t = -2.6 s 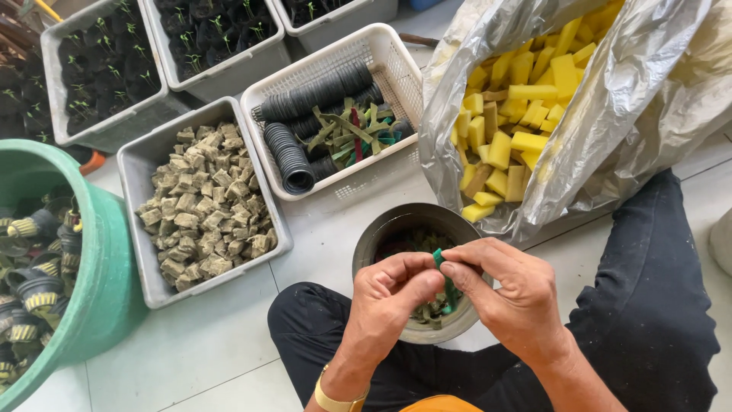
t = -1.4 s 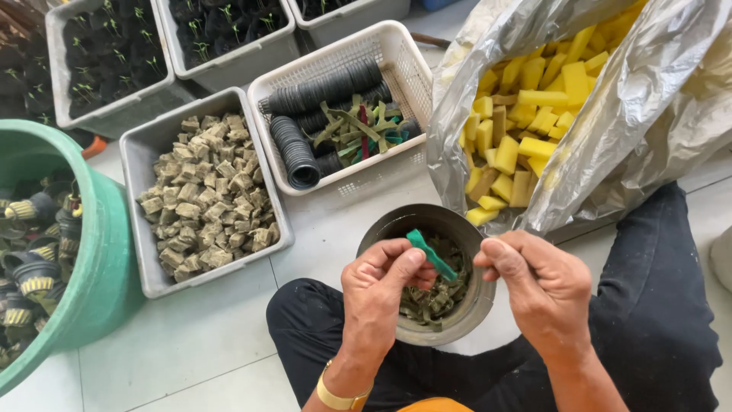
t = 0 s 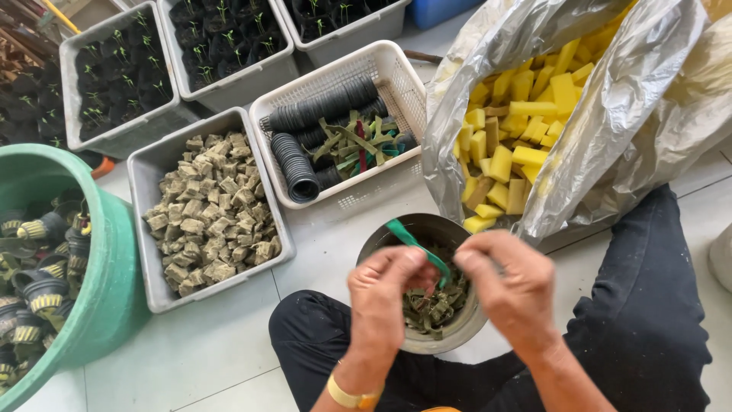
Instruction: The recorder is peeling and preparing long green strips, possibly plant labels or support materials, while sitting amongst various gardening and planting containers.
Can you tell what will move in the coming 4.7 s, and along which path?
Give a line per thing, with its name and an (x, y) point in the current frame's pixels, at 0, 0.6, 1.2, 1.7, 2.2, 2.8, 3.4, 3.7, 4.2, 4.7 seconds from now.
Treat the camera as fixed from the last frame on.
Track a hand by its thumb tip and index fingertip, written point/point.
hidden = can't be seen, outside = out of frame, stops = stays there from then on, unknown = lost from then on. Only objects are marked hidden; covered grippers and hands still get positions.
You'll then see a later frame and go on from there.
bright green fabric strip: (423, 248) (405, 205) (415, 220) (429, 235) (428, 252) (430, 265) (430, 271) (431, 272) (440, 265) (447, 258)
left hand: (420, 256)/(428, 258) (401, 214)/(410, 216) (399, 220)/(407, 222) (421, 240)/(434, 230) (422, 246)/(431, 245) (420, 255)/(429, 259) (422, 262)/(428, 263) (424, 261)/(435, 255) (434, 276)/(433, 271) (440, 277)/(441, 266)
right hand: (467, 253)/(465, 252) (438, 223)/(436, 217) (438, 240)/(445, 215) (448, 234)/(439, 240) (440, 251)/(435, 240) (439, 256)/(437, 234) (461, 238)/(464, 237) (434, 261)/(429, 246) (463, 226)/(464, 221) (451, 244)/(446, 247)

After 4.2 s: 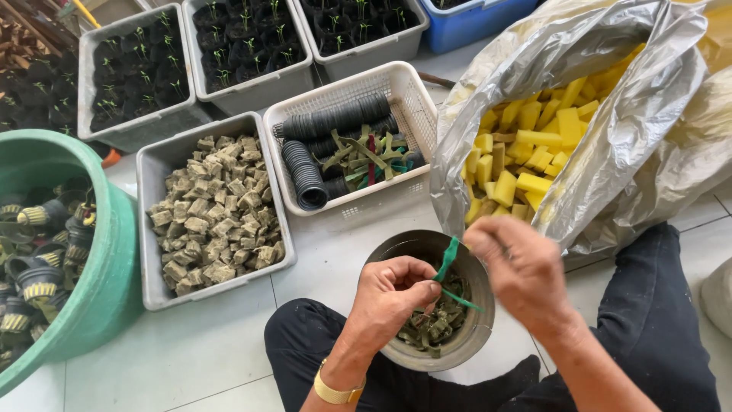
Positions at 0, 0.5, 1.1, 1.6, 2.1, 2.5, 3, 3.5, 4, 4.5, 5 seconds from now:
bright green fabric strip: (444, 275) (451, 268) (439, 274) (429, 278) (412, 259) (415, 241) (418, 240) (428, 248) (427, 246) (437, 245) (453, 261)
left hand: (437, 286)/(436, 280) (443, 287)/(444, 276) (443, 278)/(445, 274) (436, 264)/(441, 264) (419, 248)/(423, 245) (404, 238)/(410, 233) (422, 251)/(426, 246) (420, 253)/(428, 252) (418, 252)/(428, 250) (440, 262)/(444, 259) (451, 274)/(450, 273)
right hand: (471, 236)/(472, 232) (456, 255)/(451, 257) (451, 270)/(449, 266) (464, 245)/(457, 238) (480, 234)/(471, 236) (441, 272)/(440, 273) (448, 259)/(451, 246) (457, 248)/(460, 248) (452, 259)/(453, 242) (457, 265)/(458, 255) (471, 257)/(471, 253)

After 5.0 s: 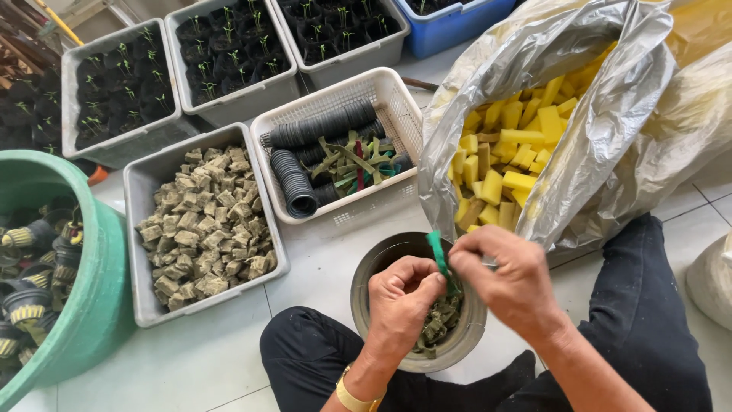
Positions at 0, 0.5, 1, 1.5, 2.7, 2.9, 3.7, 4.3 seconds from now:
bright green fabric strip: (441, 261) (419, 251) (420, 247) (410, 243) (400, 244) (413, 247) (424, 252) (418, 240)
left hand: (440, 274)/(440, 273) (411, 256)/(418, 251) (420, 253)/(427, 252) (400, 249)/(407, 246) (401, 248)/(404, 244) (413, 252)/(416, 247) (423, 258)/(431, 256) (427, 263)/(425, 241)
right hand: (458, 256)/(458, 252) (448, 268)/(446, 249) (444, 263)/(450, 251) (453, 261)/(457, 252) (464, 248)/(469, 244) (443, 264)/(443, 248) (490, 233)/(484, 236) (446, 262)/(445, 252)

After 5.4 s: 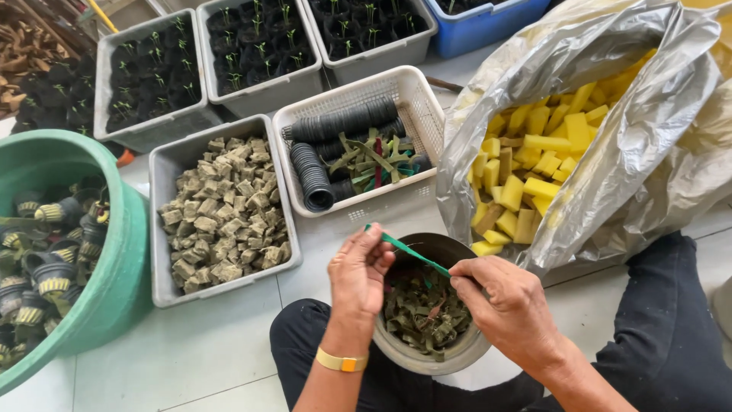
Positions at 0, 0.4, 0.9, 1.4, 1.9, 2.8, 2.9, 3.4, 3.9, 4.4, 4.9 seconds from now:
bright green fabric strip: (409, 251) (461, 288) (382, 152) stops
olive fabric strip: hidden hidden hidden hidden hidden hidden hidden hidden hidden (437, 298) (452, 282)
left hand: (375, 231)/(377, 230) (457, 286)/(461, 273) (381, 162)/(378, 153) (426, 316)/(418, 309) (454, 287)/(450, 277) (425, 306)/(432, 288) (424, 316)/(435, 303) (408, 282)/(413, 254) (430, 302)/(431, 302) (440, 291)/(443, 294) (433, 300)/(439, 296)
right hand: (455, 280)/(458, 272) (470, 280)/(473, 270) (514, 255)/(516, 246) (514, 246)/(515, 240) (509, 245)/(512, 238) (489, 254)/(489, 247) (484, 256)/(485, 248) (496, 252)/(497, 248) (499, 250)/(500, 245) (471, 278)/(465, 260) (476, 268)/(469, 257)

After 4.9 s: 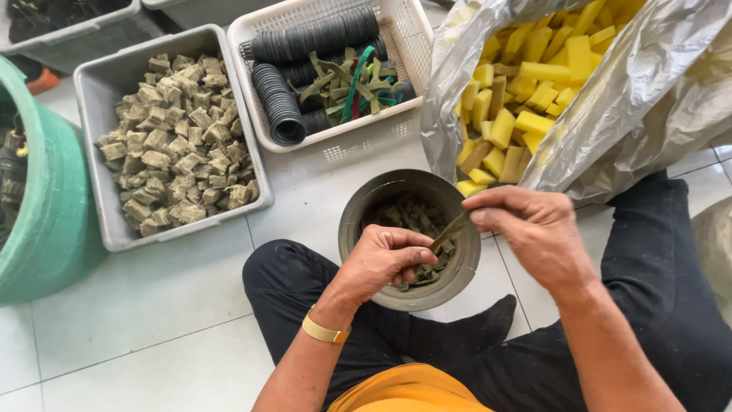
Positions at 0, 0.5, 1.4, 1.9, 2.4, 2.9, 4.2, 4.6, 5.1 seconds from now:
olive fabric strip: (450, 231) (468, 217) (448, 242) (442, 229) (435, 222) (414, 228) (424, 246) (386, 268) (391, 237)
round gray bucket: (409, 239) (409, 239) (409, 239) (409, 239) (409, 239) (409, 239) (409, 239) (432, 239) (431, 216)
left hand: (427, 250)/(433, 245) (382, 244)/(388, 242) (431, 231)/(440, 229) (402, 232)/(411, 215) (420, 211)/(431, 202) (398, 201)/(411, 197) (411, 221)/(417, 219) (385, 254)/(385, 253) (380, 222)/(382, 217)
right hand: (479, 215)/(470, 202) (501, 200)/(492, 188) (460, 244)/(458, 231) (477, 224)/(466, 227) (462, 242)/(451, 240) (437, 309)/(451, 304) (464, 228)/(467, 223) (471, 212)/(493, 208) (478, 216)/(481, 184)

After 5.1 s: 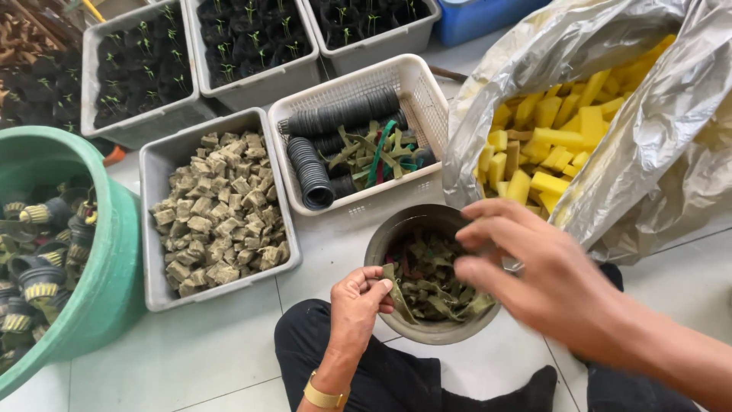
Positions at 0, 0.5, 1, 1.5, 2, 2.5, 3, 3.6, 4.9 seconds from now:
olive fabric strip: (397, 293) (397, 278) (395, 248) (395, 249) (394, 257) (417, 264) (416, 258) (414, 259) (414, 270)
left hand: (386, 279)/(388, 273) (385, 262)/(385, 257) (389, 247)/(389, 243) (391, 245)/(391, 240) (385, 255)/(383, 249) (413, 268)/(418, 265) (403, 261)/(415, 259) (398, 266)/(407, 263) (412, 274)/(413, 270)

